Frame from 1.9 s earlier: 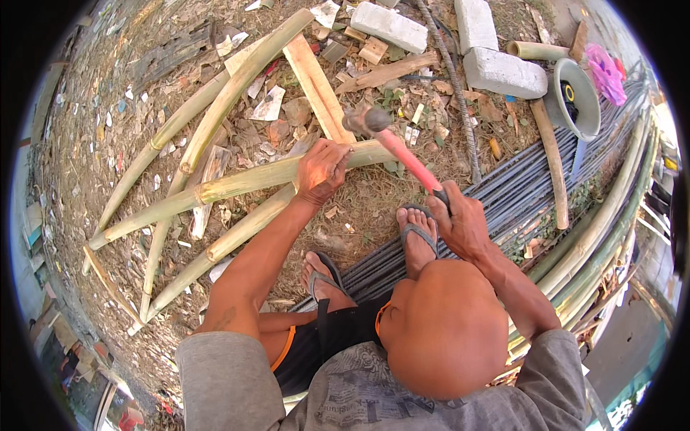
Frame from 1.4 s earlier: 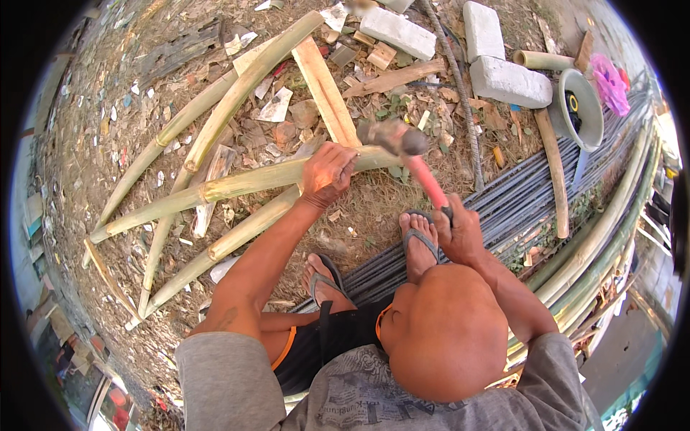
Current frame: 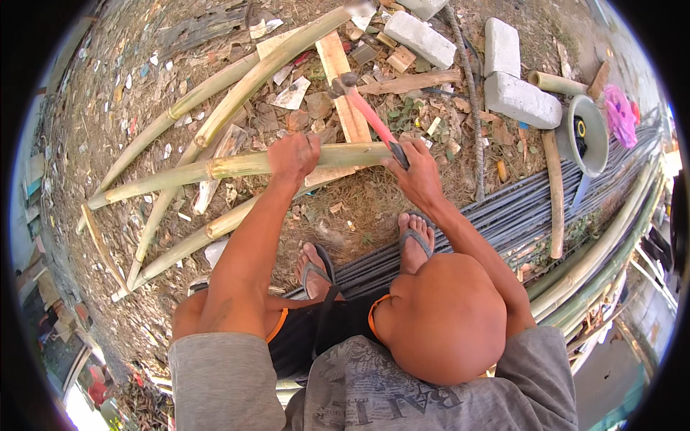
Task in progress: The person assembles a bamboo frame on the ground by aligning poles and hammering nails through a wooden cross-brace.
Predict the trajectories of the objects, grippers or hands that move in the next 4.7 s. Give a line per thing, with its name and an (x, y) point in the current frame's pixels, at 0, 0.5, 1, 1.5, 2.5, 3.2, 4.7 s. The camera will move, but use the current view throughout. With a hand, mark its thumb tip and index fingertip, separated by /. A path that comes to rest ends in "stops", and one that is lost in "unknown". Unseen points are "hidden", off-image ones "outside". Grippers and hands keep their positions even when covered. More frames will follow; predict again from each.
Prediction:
hammer with red handle: (369, 116) (417, 160) (437, 175) (426, 175) (525, 212) (412, 123) (423, 168)
right hand: (387, 159)/(398, 147) (437, 197)/(443, 198) (440, 220)/(443, 217) (439, 218)/(442, 217) (460, 219)/(458, 217) (445, 180)/(455, 178) (426, 210)/(426, 213)

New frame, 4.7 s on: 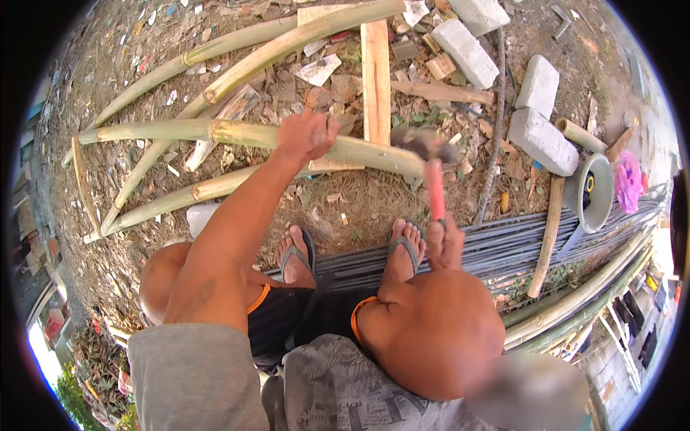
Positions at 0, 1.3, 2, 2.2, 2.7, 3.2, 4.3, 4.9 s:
hammer with red handle: (434, 181) (447, 186) (413, 180) (448, 174) (458, 185) (453, 180) stops
left hand: (332, 122)/(320, 130) (335, 117)/(325, 125) (331, 119)/(321, 118) (324, 113)/(316, 114) (320, 76)/(312, 69) (179, 74)/(173, 67) (416, 104)/(401, 85) (420, 205)/(420, 204)
right hand: (428, 224)/(427, 226) (435, 221)/(438, 219) (426, 219)/(433, 218) (448, 207)/(455, 209) (472, 224)/(482, 216) (581, 186)/(579, 185) (602, 186)/(593, 183) (428, 202)/(421, 206)

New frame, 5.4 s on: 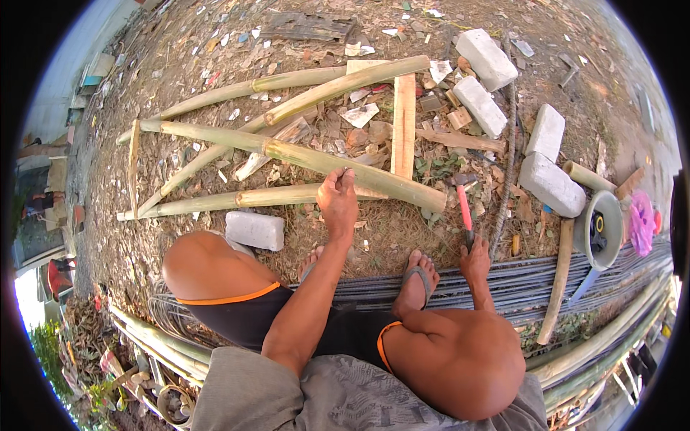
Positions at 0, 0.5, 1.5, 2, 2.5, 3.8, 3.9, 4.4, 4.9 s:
hammer with red handle: (466, 211) (477, 213) (431, 185) (432, 186) (468, 155) (537, 176) (439, 196) (428, 191) (445, 186)
small metal nail: (346, 172) (381, 176) (397, 175) (397, 175) (397, 174) hidden hidden hidden hidden
left hand: (352, 171)/(349, 171) (388, 174)/(384, 170) (399, 174)/(398, 173) (398, 174)/(398, 172) (389, 161)/(390, 161) (359, 139)/(355, 149) (373, 137)/(366, 150) (363, 130)/(359, 134) (365, 133)/(362, 134)
right hand: (462, 247)/(475, 236) (459, 254)/(460, 256) (450, 224)/(457, 228) (449, 225)/(461, 230) (474, 210)/(479, 217) (492, 208)/(479, 226) (460, 224)/(458, 235) (441, 228)/(445, 230) (442, 230)/(447, 231)

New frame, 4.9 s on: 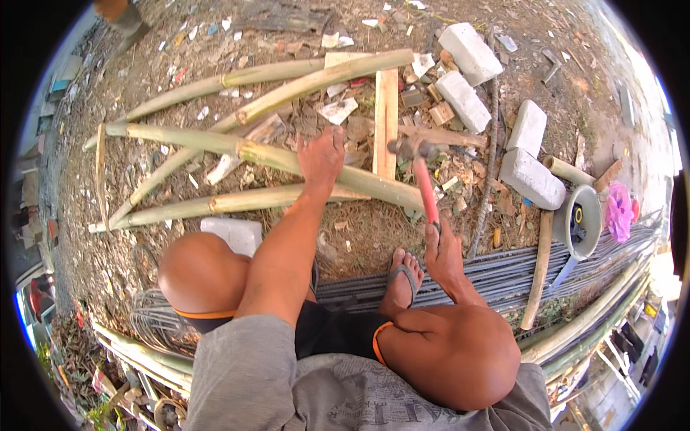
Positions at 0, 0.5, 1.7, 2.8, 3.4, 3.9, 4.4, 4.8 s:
hammer with red handle: (425, 186) (426, 182) (434, 200) (434, 200) (434, 200) (434, 200) (434, 200) (436, 193)
small metal nail: hidden hidden hidden hidden hidden hidden (443, 213) (376, 101)
left hand: (340, 133)/(335, 133) (332, 134)/(323, 133) (314, 115)/(302, 112) (344, 135)/(335, 131) (356, 144)/(348, 144) (397, 156)/(387, 150) (448, 216)/(444, 211) (384, 102)/(380, 104)
right hand: (424, 231)/(429, 231) (436, 215)/(443, 216) (565, 219)/(562, 215) unknown

